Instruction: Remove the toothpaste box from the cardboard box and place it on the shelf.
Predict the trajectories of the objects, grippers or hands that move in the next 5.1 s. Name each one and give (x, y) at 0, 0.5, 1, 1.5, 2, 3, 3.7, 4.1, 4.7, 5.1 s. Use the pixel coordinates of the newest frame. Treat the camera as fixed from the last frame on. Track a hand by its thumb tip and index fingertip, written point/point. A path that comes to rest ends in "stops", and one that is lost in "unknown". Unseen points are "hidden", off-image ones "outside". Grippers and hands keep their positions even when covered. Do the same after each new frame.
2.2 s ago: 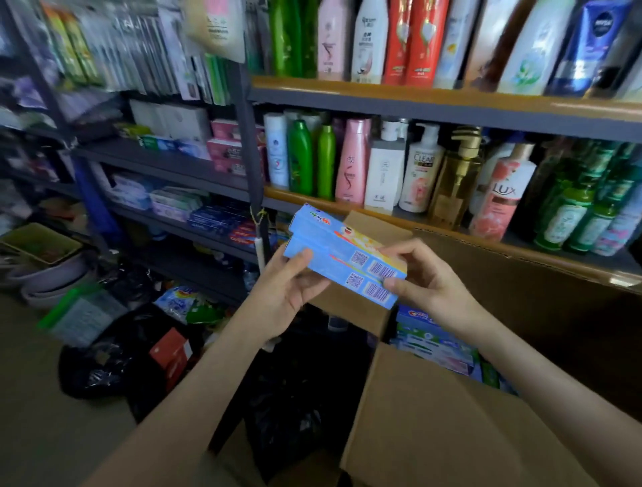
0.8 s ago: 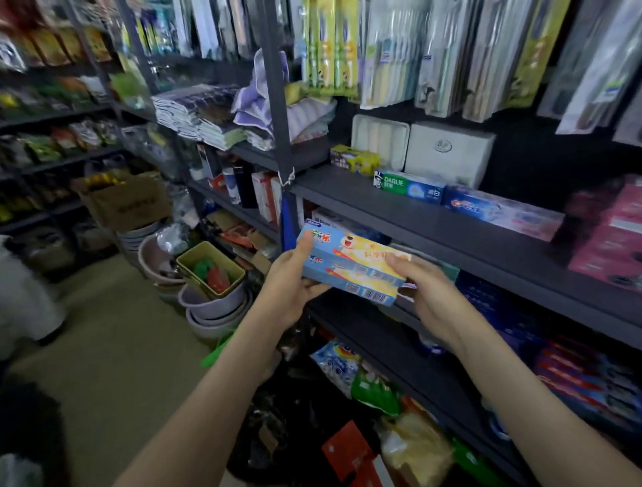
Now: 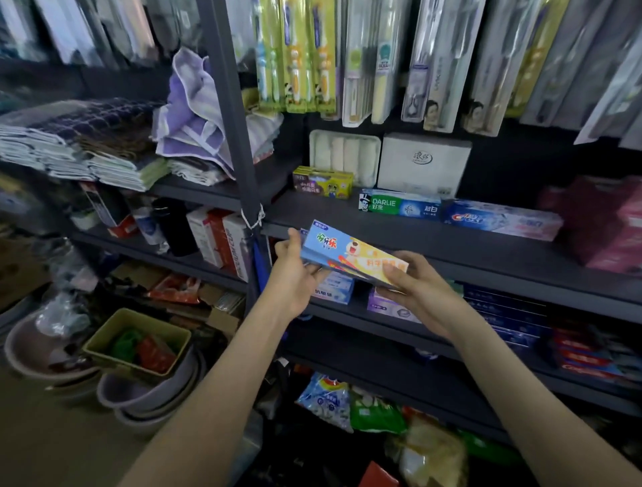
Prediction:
light blue and yellow toothpaste box: (353, 256) (318, 212) (307, 203) (323, 207) stops
light blue and yellow toothpaste box: (346, 271) (319, 198) (309, 191) (326, 197) stops
left hand: (298, 232)/(310, 241) (293, 193)/(289, 192) (314, 192)/(308, 176) outside unknown
right hand: (384, 267)/(386, 258) (335, 215)/(347, 196) (334, 210)/(342, 185) outside unknown

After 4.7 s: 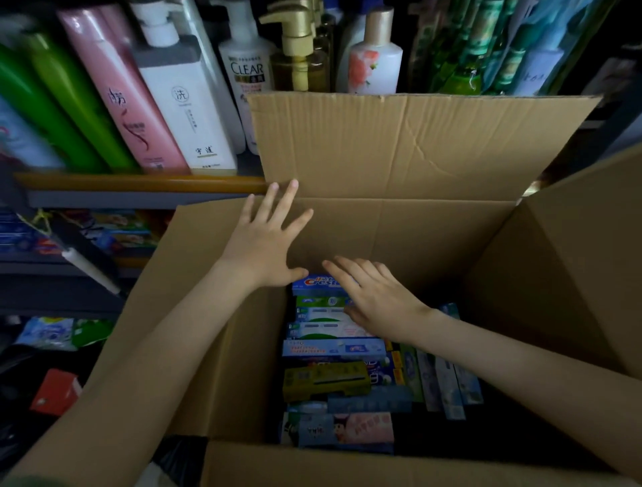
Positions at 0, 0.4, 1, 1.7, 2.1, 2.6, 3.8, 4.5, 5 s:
yellow-green frog toothpaste box: (326, 381) (326, 381) (326, 361) (291, 327) outside outside outside outside outside
large open cardboard box: (381, 331) (377, 329) (378, 330) (366, 365) stops
left hand: (311, 268)/(311, 203) (306, 266)/(309, 209) (307, 265)/(306, 213) (211, 296)/(223, 311) outside outside outside outside outside
right hand: (348, 314)/(329, 263) (344, 354)/(316, 315) (351, 355)/(343, 348) (346, 286)/(325, 275) outside outside outside outside outside

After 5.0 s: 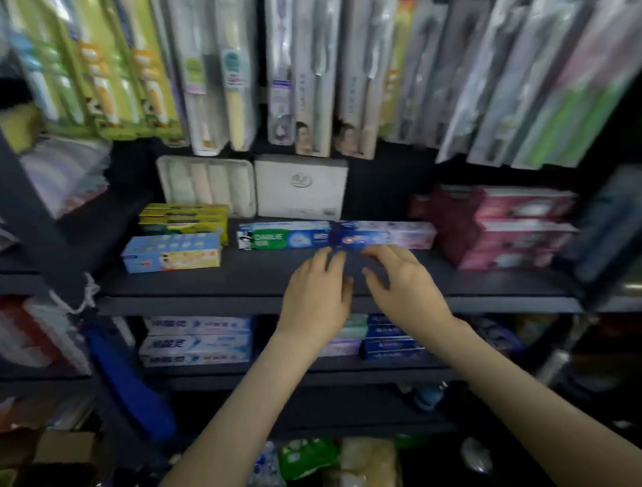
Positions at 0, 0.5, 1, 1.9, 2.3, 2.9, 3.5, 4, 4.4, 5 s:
left hand: (349, 280)/(340, 253) outside outside outside outside outside outside outside outside outside
right hand: (367, 271)/(363, 252) outside outside outside outside outside outside outside outside outside

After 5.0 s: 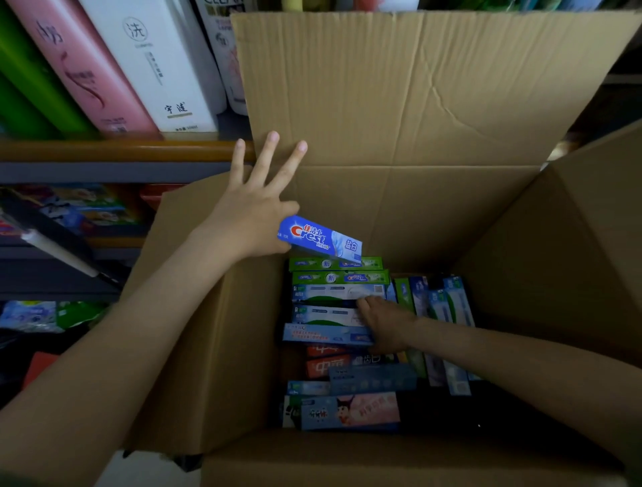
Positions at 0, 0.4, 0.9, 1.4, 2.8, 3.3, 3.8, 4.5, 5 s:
blue Crest toothpaste box: (321, 239) (334, 234) (333, 247) (326, 318) outside outside outside outside outside
blue Crest toothpaste box: (331, 334) (369, 316) (417, 344) (405, 373) outside outside outside outside outside
green and blue Darlie toothpaste box: (329, 315) (360, 292) (388, 339) hidden hidden hidden hidden hidden hidden
large open cardboard box: (386, 311) (394, 307) (403, 317) stops
left hand: (289, 236)/(275, 221) (300, 242)/(290, 220) (298, 268)/(273, 258) (281, 355)/(261, 304) outside outside outside outside outside
right hand: (367, 350)/(359, 309) (407, 327)/(401, 295) (466, 360)/(428, 333) (436, 372)/(418, 355) outside outside outside outside outside

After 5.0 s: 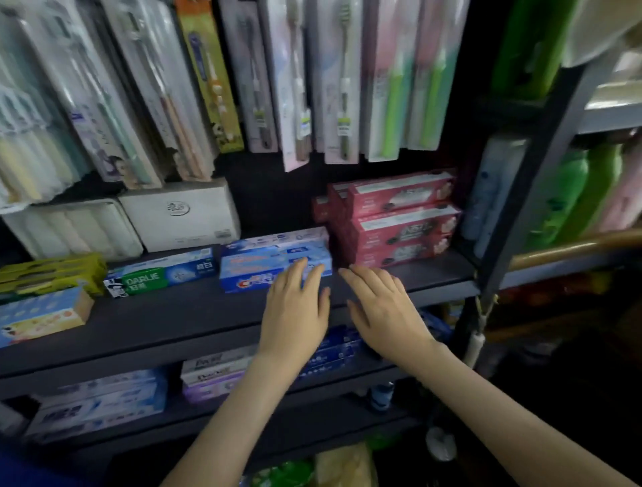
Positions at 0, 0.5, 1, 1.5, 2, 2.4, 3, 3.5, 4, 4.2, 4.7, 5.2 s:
left hand: (327, 293)/(319, 265) outside outside outside outside outside outside outside outside outside outside outside
right hand: (350, 300)/(344, 271) outside outside outside outside outside outside outside outside outside outside outside

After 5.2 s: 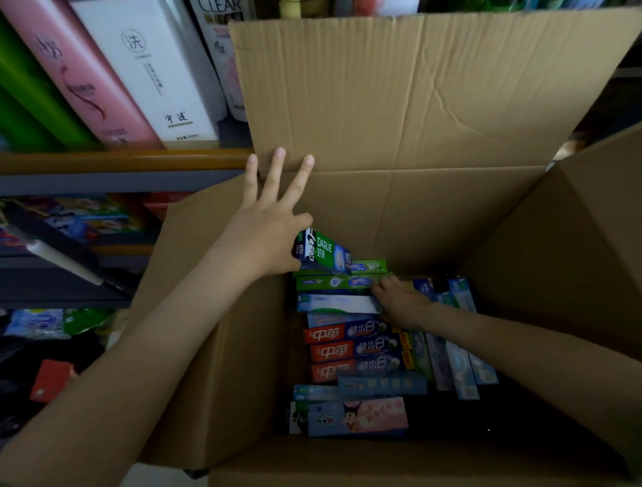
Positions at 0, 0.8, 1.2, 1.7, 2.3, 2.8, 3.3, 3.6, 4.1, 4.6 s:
green and blue Darlie toothpaste box: (323, 251) (379, 246) (270, 459) outside outside outside outside outside outside outside
green and blue Darlie toothpaste box: (341, 304) (427, 303) (344, 375) outside outside outside outside outside outside outside
left hand: (299, 257)/(293, 231) (328, 267)/(303, 230) (169, 425)/(166, 388) unknown
right hand: (379, 311)/(372, 281) (522, 247)/(482, 254) (465, 288)/(445, 318) outside outside outside outside outside outside outside

